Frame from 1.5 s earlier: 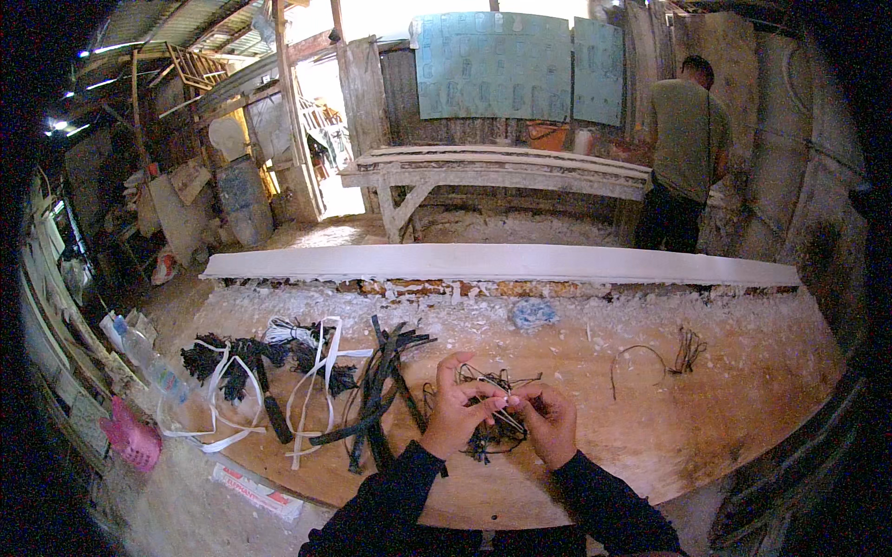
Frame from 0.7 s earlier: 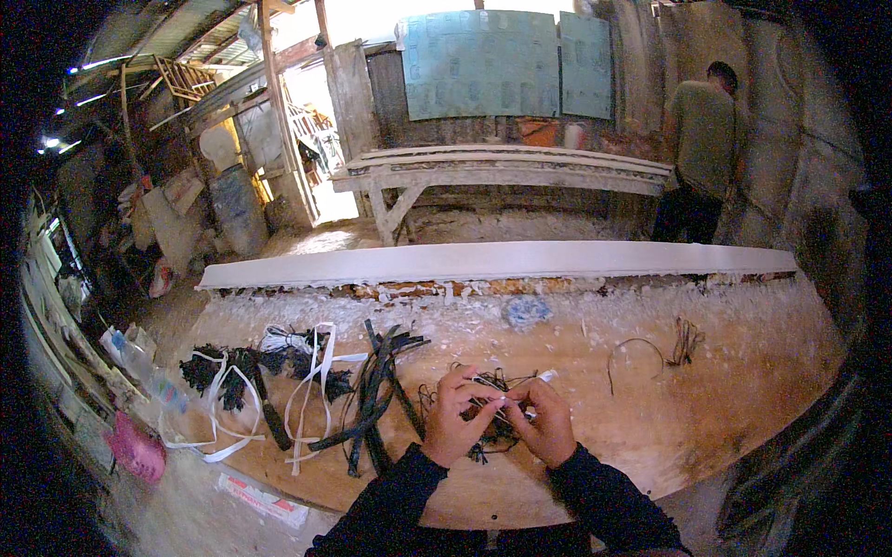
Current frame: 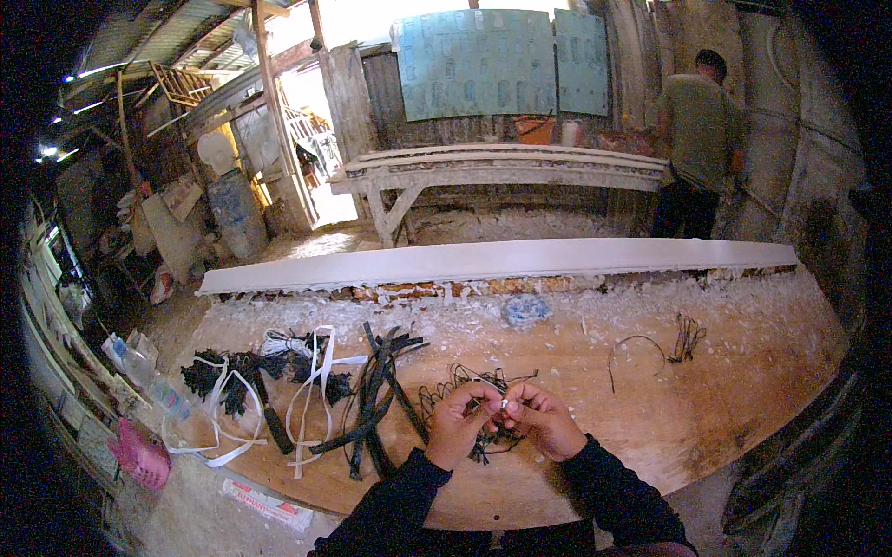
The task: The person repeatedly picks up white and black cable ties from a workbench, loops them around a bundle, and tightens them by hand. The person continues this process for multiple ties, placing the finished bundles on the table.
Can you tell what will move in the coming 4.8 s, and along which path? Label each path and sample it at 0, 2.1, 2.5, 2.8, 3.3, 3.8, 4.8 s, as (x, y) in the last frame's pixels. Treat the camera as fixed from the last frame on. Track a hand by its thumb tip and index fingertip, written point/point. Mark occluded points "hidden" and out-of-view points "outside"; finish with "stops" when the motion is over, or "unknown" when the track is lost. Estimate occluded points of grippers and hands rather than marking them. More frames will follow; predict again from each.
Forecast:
thin white looped tie: (503, 404) (495, 404) (497, 400) (498, 403) (509, 407) (497, 399) (521, 390)
left hand: (498, 402)/(499, 399) (486, 393)/(488, 398) (487, 392)/(491, 386) (490, 397)/(495, 393) (494, 400)/(494, 399) (486, 390)/(486, 391) (503, 404)/(505, 396)
right hand: (512, 403)/(510, 408) (502, 416)/(501, 403) (510, 406)/(514, 387) (506, 408)/(506, 395) (500, 412)/(500, 404) (504, 410)/(504, 409) (518, 391)/(515, 387)

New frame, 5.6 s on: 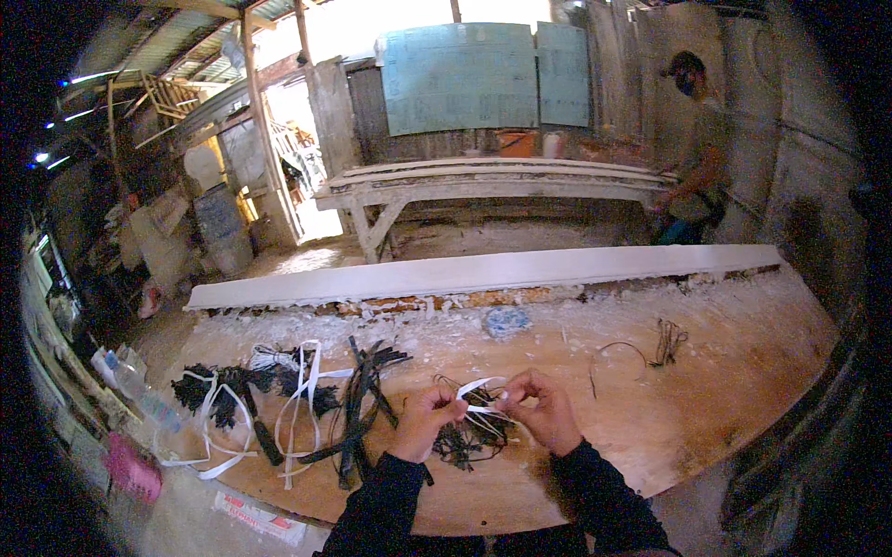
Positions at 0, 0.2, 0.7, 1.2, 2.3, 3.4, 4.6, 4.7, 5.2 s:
thin white looped tie: (479, 398) (502, 421) (475, 399) (469, 416) (447, 427) (453, 410) (455, 410) (450, 419) (465, 410)
left hand: (469, 406)/(463, 410) (497, 452)/(486, 446) (438, 391)/(434, 393) (456, 403)/(454, 402) (435, 387)/(431, 388) (432, 387)/(429, 387) (431, 383)/(427, 387) (429, 383)/(426, 386) (447, 395)/(448, 393)
right hand: (502, 404)/(509, 394) (510, 395)/(519, 379) (494, 412)/(497, 408) (487, 446)/(487, 440) (470, 462)/(463, 456) (481, 438)/(480, 434) (481, 433)/(477, 428) (474, 450)/(468, 444) (482, 442)/(483, 436)

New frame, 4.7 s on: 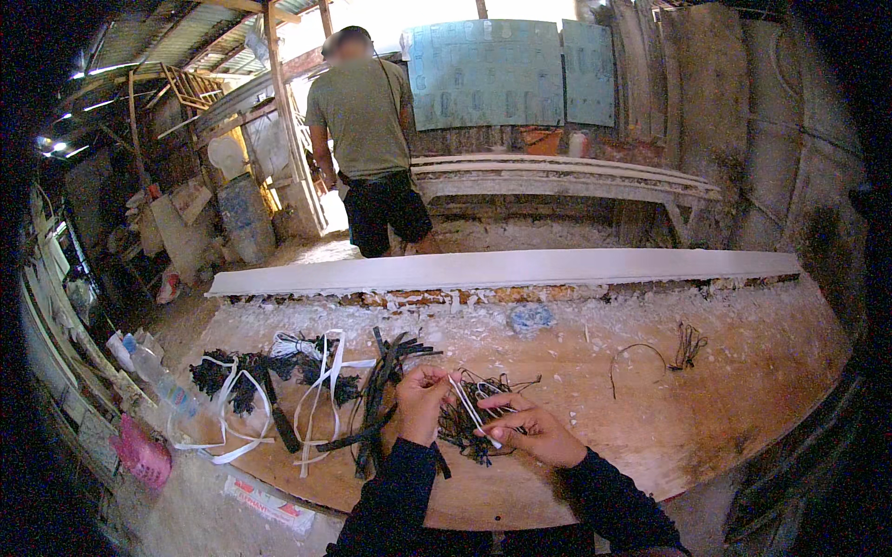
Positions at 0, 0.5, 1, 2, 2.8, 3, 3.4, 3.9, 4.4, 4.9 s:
thin white looped tie: (471, 412) (486, 405) (529, 413) (492, 402) (516, 396) (494, 395) (483, 394) (458, 402) (486, 416) (488, 417)
long white plastic strip: (336, 368) (336, 368) (336, 368) (336, 368) (336, 368) (336, 368) (336, 368) (336, 368) (337, 359) (313, 351)
left hand: (452, 376)/(449, 379) (469, 388)/(471, 387) (516, 454)/(514, 449) (481, 396)/(483, 395) (499, 410)/(498, 413) (468, 384)/(470, 386) (450, 373)/(452, 377) (447, 366)/(446, 370) (351, 371)/(334, 361) (327, 345)/(323, 346)
right hand: (494, 444)/(488, 438) (502, 437)/(503, 431) (544, 380)/(546, 375) (507, 422)/(512, 420) (539, 384)/(540, 383) (528, 392)/(530, 394) (514, 406)/(517, 407) (489, 423)/(500, 423) (514, 404)/(521, 395) (524, 391)/(530, 389)

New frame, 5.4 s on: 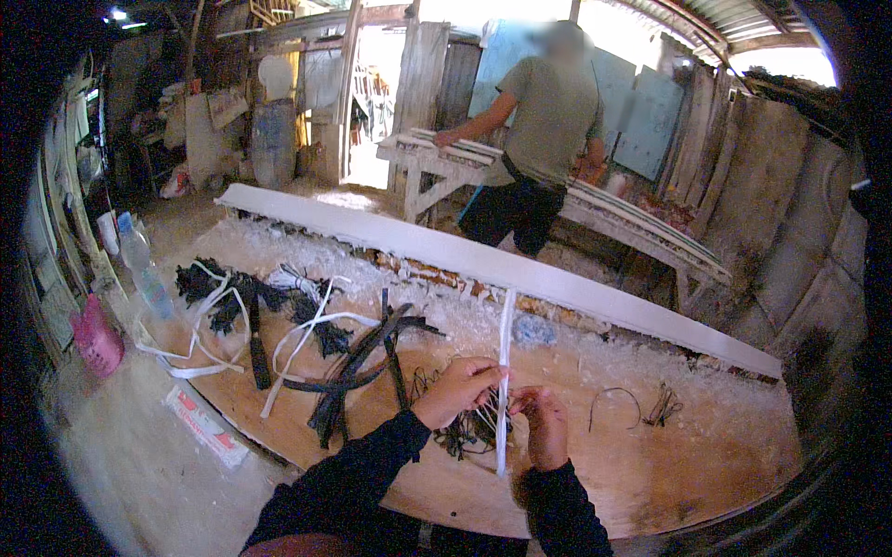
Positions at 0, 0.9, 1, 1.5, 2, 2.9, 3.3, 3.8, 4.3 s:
left hand: (506, 370)/(509, 381) (511, 391)/(516, 399) (512, 392)/(516, 399) (511, 390)/(514, 391) (500, 378)/(506, 384) (512, 395)/(506, 401) (509, 392)/(505, 398) (512, 389)/(509, 384) (508, 396)/(505, 397)
right hand: (541, 391)/(521, 396) (518, 399)/(515, 403) (520, 398)/(516, 404) (517, 400)/(517, 404) (520, 397)/(516, 404) (517, 400)/(516, 409) (525, 396)/(522, 408) (515, 403)/(517, 401) (516, 401)/(516, 398)

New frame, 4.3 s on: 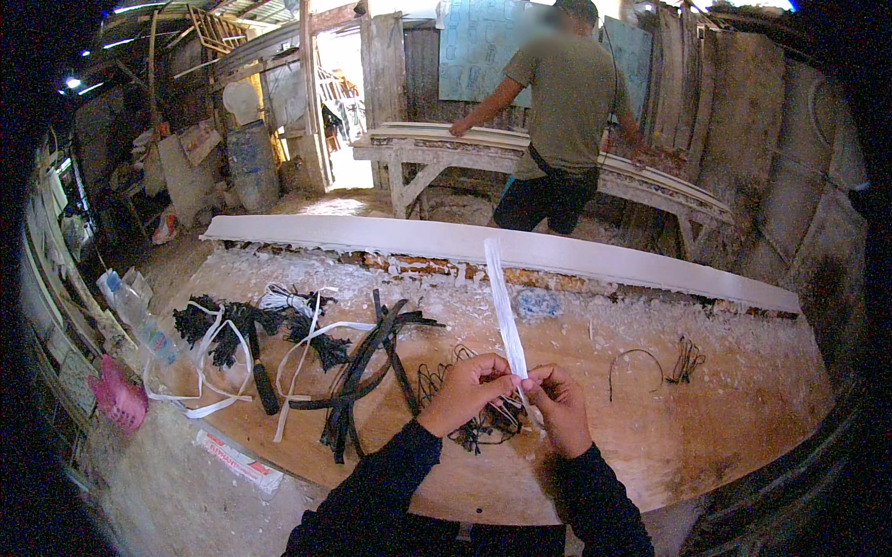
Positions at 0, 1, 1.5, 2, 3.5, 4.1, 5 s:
long white plastic strip: (516, 355) (510, 360) (515, 365) (524, 385) (523, 381) (522, 382) (440, 343)
left hand: (516, 381)/(514, 382) (517, 382)/(514, 382) (512, 374)/(514, 376) (518, 384)/(516, 392) (522, 392)/(512, 393) (522, 393)/(524, 385) (374, 324)/(384, 322)
right hand: (525, 385)/(525, 381) (516, 392)/(523, 391) (520, 390)/(530, 388) (532, 383)/(537, 384) (529, 393)/(531, 394) (529, 390)/(533, 391) (537, 388)/(542, 389)

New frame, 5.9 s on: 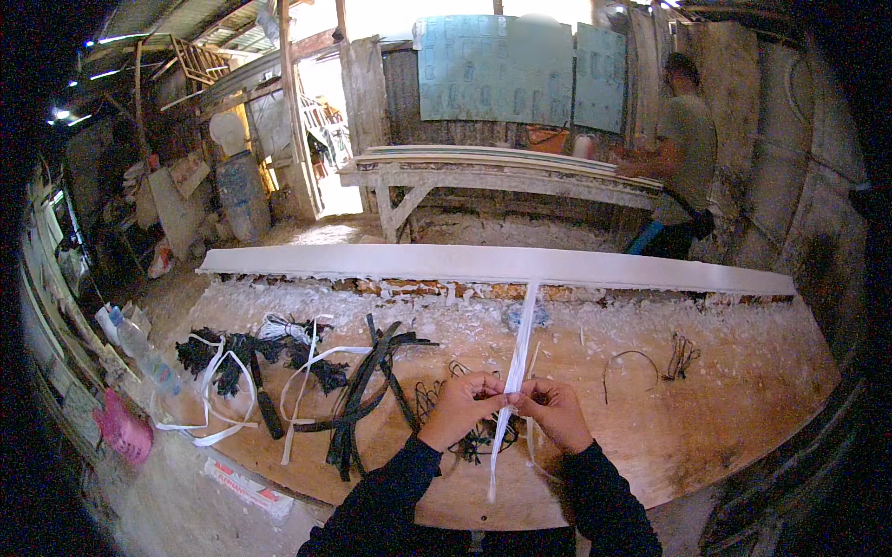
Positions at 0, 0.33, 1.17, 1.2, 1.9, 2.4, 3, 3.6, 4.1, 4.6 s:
long white plastic strip: (510, 390) (514, 391) (477, 359) (454, 357) (389, 362) (500, 376) (462, 368) (476, 352) (498, 328) (494, 370)
narrow white plastic strand: hidden hidden (509, 374) (509, 374) (524, 404) (527, 415) (527, 415) (527, 415) (527, 415) hidden
left hand: (511, 398)/(508, 395) (511, 398)/(511, 397) (447, 354)/(456, 358) (429, 349)/(438, 354) (385, 340)/(387, 344) (466, 377)/(464, 373) (397, 336)/(398, 332) (408, 346)/(410, 340) (433, 356)/(431, 352) (501, 391)/(502, 392)
right hand: (515, 398)/(512, 399) (518, 399)/(516, 399) (524, 402)/(530, 401) (524, 403)/(530, 401) (527, 391)/(531, 389) (558, 364)/(531, 370) (528, 393)/(526, 398) (581, 376)/(568, 360) (587, 368)/(581, 352) (517, 398)/(517, 396)

